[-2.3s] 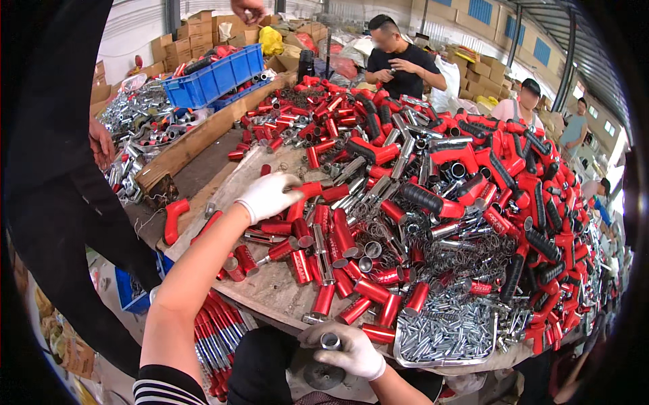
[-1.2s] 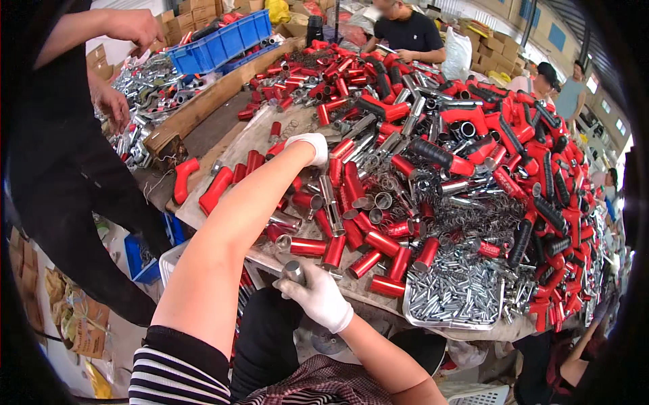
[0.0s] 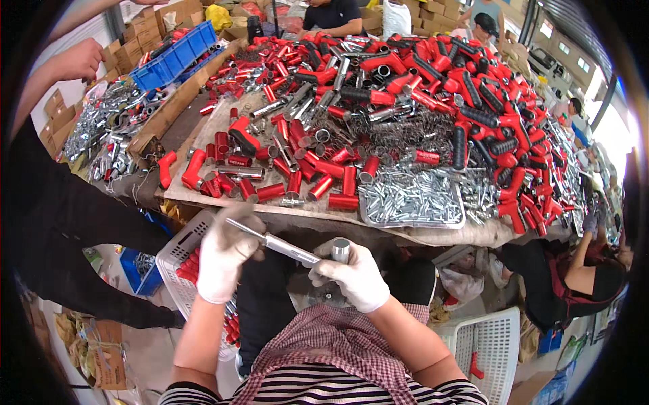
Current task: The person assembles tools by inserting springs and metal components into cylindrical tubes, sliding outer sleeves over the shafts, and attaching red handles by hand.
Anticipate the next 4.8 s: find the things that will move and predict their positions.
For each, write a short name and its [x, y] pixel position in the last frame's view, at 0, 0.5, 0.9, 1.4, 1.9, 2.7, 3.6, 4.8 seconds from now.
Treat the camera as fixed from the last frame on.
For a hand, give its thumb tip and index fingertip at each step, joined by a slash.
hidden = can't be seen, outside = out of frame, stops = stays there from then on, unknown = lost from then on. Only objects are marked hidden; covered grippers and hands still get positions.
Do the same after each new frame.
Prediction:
short chrome cap sleeve: [341, 250] [343, 277] [334, 282] [302, 275] [219, 238] [224, 233] [255, 228] [276, 240]
slotted steel barrel with rod: [287, 249] [297, 280] [297, 268] [310, 281] [251, 248] [254, 247] [306, 244] [310, 263]
small steel insert with spring: hidden hidden hidden hidden hidden hidden [364, 261] [335, 277]
left hand: [254, 238]/[250, 211] [281, 274]/[290, 271] [265, 248]/[278, 248] [309, 287]/[308, 264] [213, 238]/[226, 233] [219, 230]/[230, 226] [243, 223]/[244, 202] [288, 247]/[267, 214]
right hand: [320, 265]/[316, 254] [322, 289]/[321, 275] [327, 296]/[332, 276] [315, 284]/[302, 291] [310, 153]/[305, 144] [332, 54]/[340, 53] [377, 263]/[373, 251] [480, 193]/[480, 188]

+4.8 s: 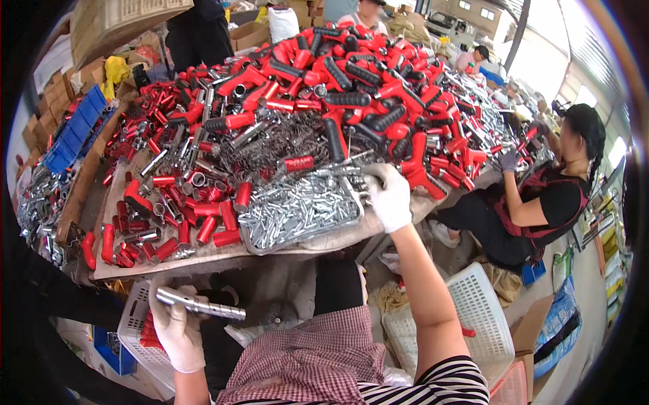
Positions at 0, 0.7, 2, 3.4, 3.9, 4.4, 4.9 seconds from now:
short chrome cap sleeve: [170, 297] [169, 308] [185, 307] [140, 318] [173, 332] [184, 319] [174, 320]
slotted steel barrel with rod: [208, 308] [203, 317] [220, 317] [173, 324] hidden hidden hidden
small steel insert with spring: [235, 314] [231, 321] [249, 323] [196, 326] hidden hidden hidden
long chrome outer tube: hidden hidden hidden [248, 326] [216, 344] [226, 339] [216, 341]
left hand: [176, 302]/[160, 274] [172, 313]/[158, 291] [188, 307]/[174, 289] [141, 322]/[131, 300] [159, 316]/[175, 326] [171, 303]/[187, 307] [163, 303]/[174, 303]
right hand: [369, 177]/[368, 171] [319, 73]/[315, 70] [426, 143]/[427, 139] [273, 327]/[269, 327] [231, 328]/[234, 344] [238, 321]/[231, 333] [284, 208]/[282, 207]

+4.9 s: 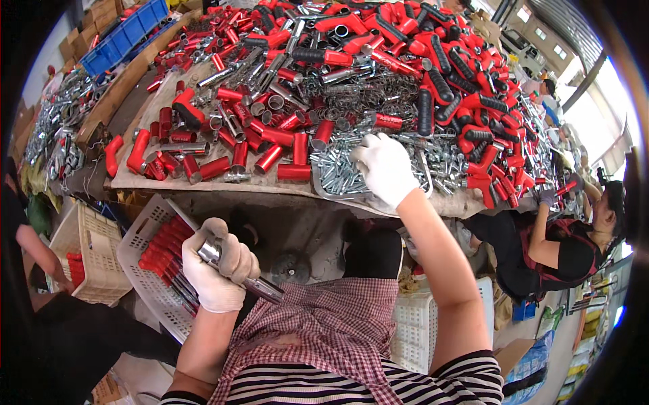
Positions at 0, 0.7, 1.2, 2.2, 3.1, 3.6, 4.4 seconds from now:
short chrome cap sleeve: [212, 252] [195, 254] [215, 263] [133, 293] [171, 274] [187, 270] [212, 263]
long chrome outer tube: [259, 287] [240, 280] [252, 285] [187, 256] [248, 255] [220, 237] [270, 263]
red cylindrical sleeve: [214, 168] [214, 168] [214, 168] [211, 171] [309, 239] [299, 234] [310, 261]
left hand: [201, 229]/[221, 232] [186, 233]/[200, 233] [198, 236]/[220, 242] [145, 274]/[159, 266] [187, 254]/[202, 252] [173, 235]/[186, 227] [250, 250]/[273, 257]
right hand: [362, 160]/[359, 159] [264, 290]/[266, 287] [264, 289]/[267, 269] [213, 159]/[211, 146] [308, 254]/[311, 222] [297, 246]/[299, 208] [317, 234]/[300, 221]

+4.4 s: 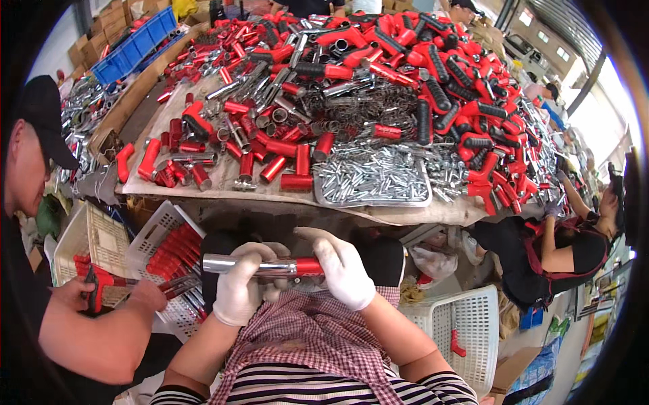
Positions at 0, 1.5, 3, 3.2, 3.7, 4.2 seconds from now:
short chrome cap sleeve: [217, 264] [223, 268] [210, 251] hidden hidden hidden
long chrome outer tube: [272, 267] [275, 272] [224, 244] [207, 248] hidden hidden
red cylindrical sleeve: [310, 266] [317, 274] [246, 231] [238, 234] [231, 250] [197, 249]
red handle with black grip: [437, 94] [437, 94] [435, 87] [466, 76] [372, 267] [362, 300]
left hand: [253, 254]/[275, 261] [250, 260]/[271, 261] [198, 234]/[213, 227] [192, 238]/[210, 227] [199, 254]/[192, 221] [137, 247]/[162, 224]
right hand: [318, 240]/[302, 229] [310, 245]/[299, 233] [431, 89]/[446, 80] [450, 88]/[477, 72] [366, 244]/[332, 209] [348, 282]/[314, 238]

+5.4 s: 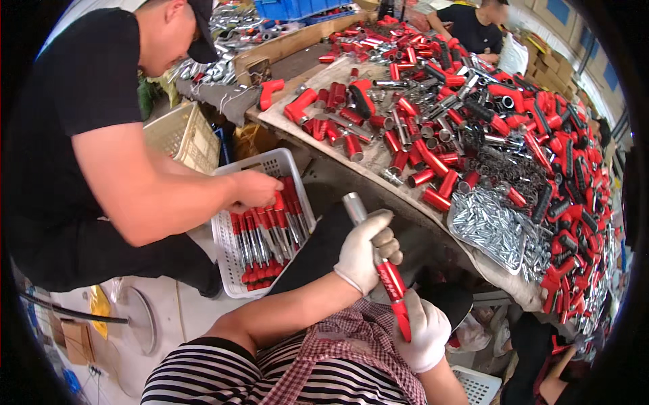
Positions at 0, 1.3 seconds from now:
short chrome cap sleeve: [354, 207] [423, 167]
long chrome outer tube: [375, 253] [420, 243]
red cylindrical sleeve: [390, 280] [427, 276]
red handle with black grip: [405, 319] [418, 334]
left hand: [388, 212]/[380, 224] [446, 187]/[453, 185]
right hand: [398, 321]/[409, 293] [429, 317]/[430, 281]

